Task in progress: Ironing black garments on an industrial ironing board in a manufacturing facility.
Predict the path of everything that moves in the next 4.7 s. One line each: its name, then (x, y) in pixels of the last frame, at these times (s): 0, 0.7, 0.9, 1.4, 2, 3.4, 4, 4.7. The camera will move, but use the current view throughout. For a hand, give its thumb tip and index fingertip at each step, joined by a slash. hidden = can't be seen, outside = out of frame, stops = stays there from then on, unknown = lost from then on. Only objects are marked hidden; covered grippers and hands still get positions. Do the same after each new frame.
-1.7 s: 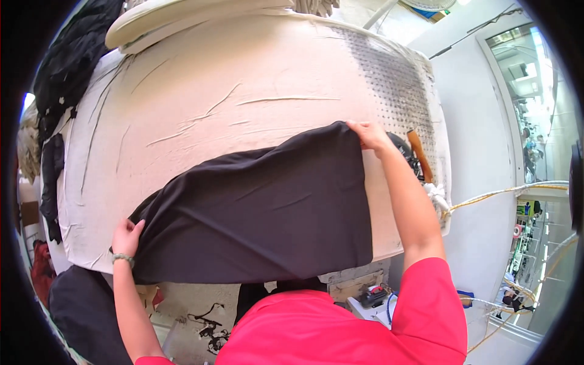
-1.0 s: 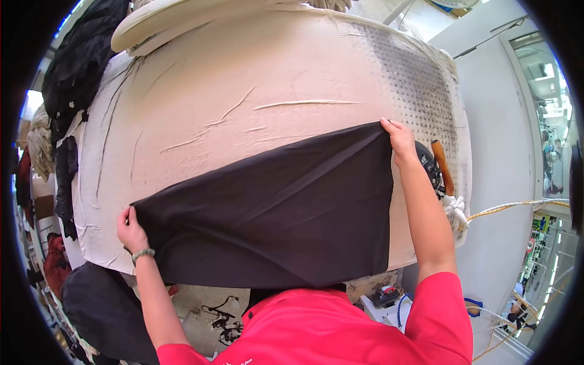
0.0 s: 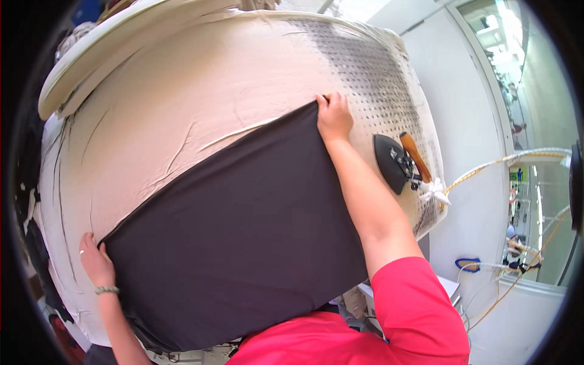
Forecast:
black skirt: (242, 242) (276, 228) (293, 221) (265, 227) stops
steam iron with wooden handle: (400, 162) (400, 162) (400, 162) (390, 162) (251, 197) (351, 149) (356, 135) (379, 178)
left hand: (97, 241)/(92, 235) (312, 137)/(304, 107) (317, 133)/(307, 103) (327, 171)/(332, 146) (364, 238)/(365, 223) (367, 253)/(366, 252) (364, 232)/(356, 200) (332, 191)/(327, 154)
right hand: (318, 97)/(327, 99) (343, 219)/(346, 215) (365, 261)/(368, 265) (399, 165)/(405, 149) (255, 207)/(249, 200) (364, 152)/(353, 135) (376, 263)/(381, 261) (389, 185)/(387, 170)

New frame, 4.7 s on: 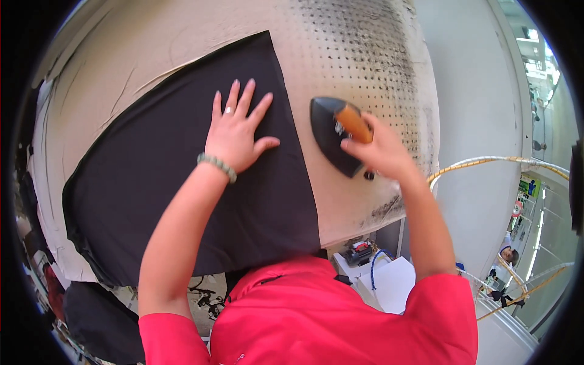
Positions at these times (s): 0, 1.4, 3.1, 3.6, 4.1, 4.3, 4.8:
black skirt: (182, 164) (182, 164) (158, 198) (178, 183) (193, 178) (199, 171) (184, 177)
steam iron with wooden handle: (341, 134) (357, 128) (251, 137) (89, 251) (343, 142) (349, 139) (359, 146)
left hand: (274, 140)/(269, 95) (269, 190)/(271, 166) (46, 250)/(51, 236) (54, 231)/(62, 226) (61, 224)/(56, 221) (59, 227)/(54, 229) (57, 238)/(63, 235)
right hand: (343, 143)/(352, 125) (356, 113)/(365, 124) (246, 106)/(265, 133) (85, 270)/(97, 245) (347, 122)/(359, 144) (362, 121)/(381, 120) (294, 163)/(302, 163)

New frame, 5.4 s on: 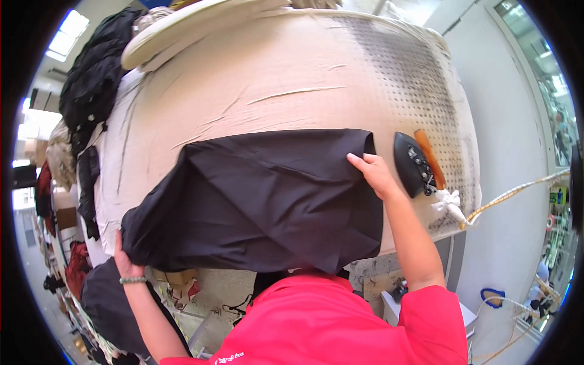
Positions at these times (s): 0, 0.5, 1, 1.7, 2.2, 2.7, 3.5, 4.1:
black skirt: (260, 201) (218, 318) (230, 292) (277, 203) (264, 192) (256, 201) (244, 210) (270, 197)
left hand: (119, 230)/(132, 221) (101, 300)/(102, 285) (106, 277)/(107, 269) (147, 204)/(141, 204) (348, 179)/(341, 154) (207, 179)/(205, 167) (214, 172)/(214, 170) (203, 178)/(199, 160)
right hand: (349, 158)/(348, 166) (518, 206)/(506, 201) (493, 196)/(482, 193) (366, 131)/(366, 135) (375, 142)/(376, 129) (307, 154)/(305, 151) (297, 146)/(297, 147) (371, 142)/(381, 128)

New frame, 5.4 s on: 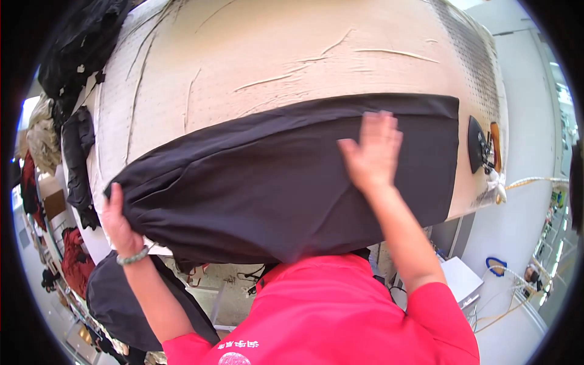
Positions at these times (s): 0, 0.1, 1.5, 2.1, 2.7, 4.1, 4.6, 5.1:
black skirt: (283, 178) (302, 172) (328, 181) (328, 181) (328, 181) (293, 188) (290, 195) (285, 191)
steam iron with wooden handle: (483, 146) (483, 146) (475, 144) (449, 138) (433, 129) (369, 142) (207, 157) (334, 141)
left hand: (118, 185)/(122, 176) (125, 170)/(122, 161) (430, 133)/(442, 116) (435, 108)/(445, 95) (351, 134)/(364, 106) (161, 172)/(171, 172) (142, 168)/(157, 170) (155, 173)/(160, 170)
right hand: (346, 143)/(373, 117) (242, 169)/(254, 125) (484, 133)/(494, 119) (470, 143)/(468, 127) (453, 132)/(450, 122) (372, 148)/(373, 127) (207, 170)/(210, 151) (318, 155)/(336, 127)

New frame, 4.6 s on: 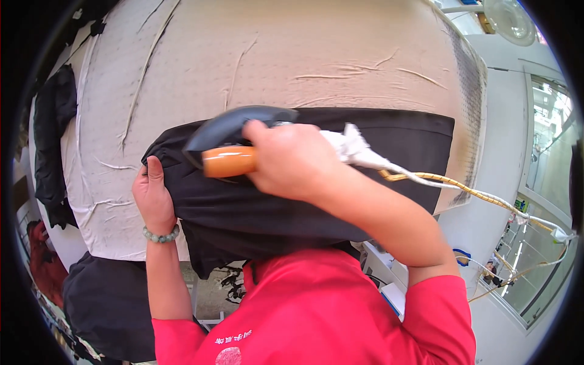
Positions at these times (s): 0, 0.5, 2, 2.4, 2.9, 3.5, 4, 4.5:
black skirt: (292, 187) (286, 182) (302, 174) (286, 163) (282, 155) (339, 190) hidden (324, 113)
steam iron with wooden handle: (237, 146) (362, 142) (311, 148) (431, 155) (452, 146) (459, 150) (467, 154) (467, 154)
left hand: (151, 155)/(168, 158) (167, 162)/(170, 158) (97, 183)/(131, 158) (68, 169)/(94, 154) (84, 264)/(85, 240) outside unknown
right hand: (256, 163)/(262, 141) (364, 157)/(380, 135) (319, 176)/(334, 149) (445, 154)/(446, 157) (464, 134)/(472, 128) (500, 175)/(498, 167) unknown

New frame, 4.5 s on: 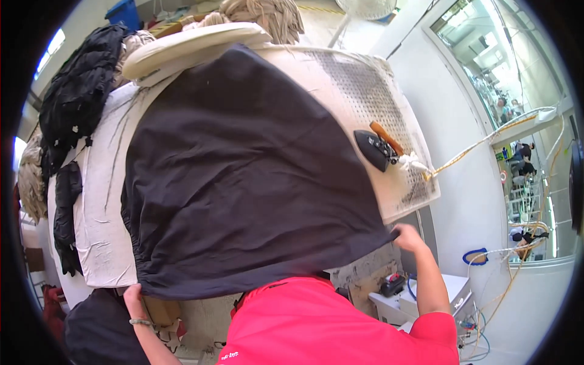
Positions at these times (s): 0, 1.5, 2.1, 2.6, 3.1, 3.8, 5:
black skirt: (251, 182) (272, 211) (254, 98) (258, 164) (243, 171) (255, 172) (249, 178)
left hand: (133, 281)/(136, 289) (82, 198)/(89, 195) (70, 182)/(77, 176) (134, 246)/(136, 248) (139, 262)/(138, 260) (151, 265)/(146, 262) (210, 256)/(205, 250)
right hand: (398, 239)/(396, 235) (462, 130)/(455, 131) (404, 113)/(402, 120) (368, 177)/(368, 179) (376, 177)/(379, 183) (370, 187)/(379, 188) (347, 193)/(355, 191)

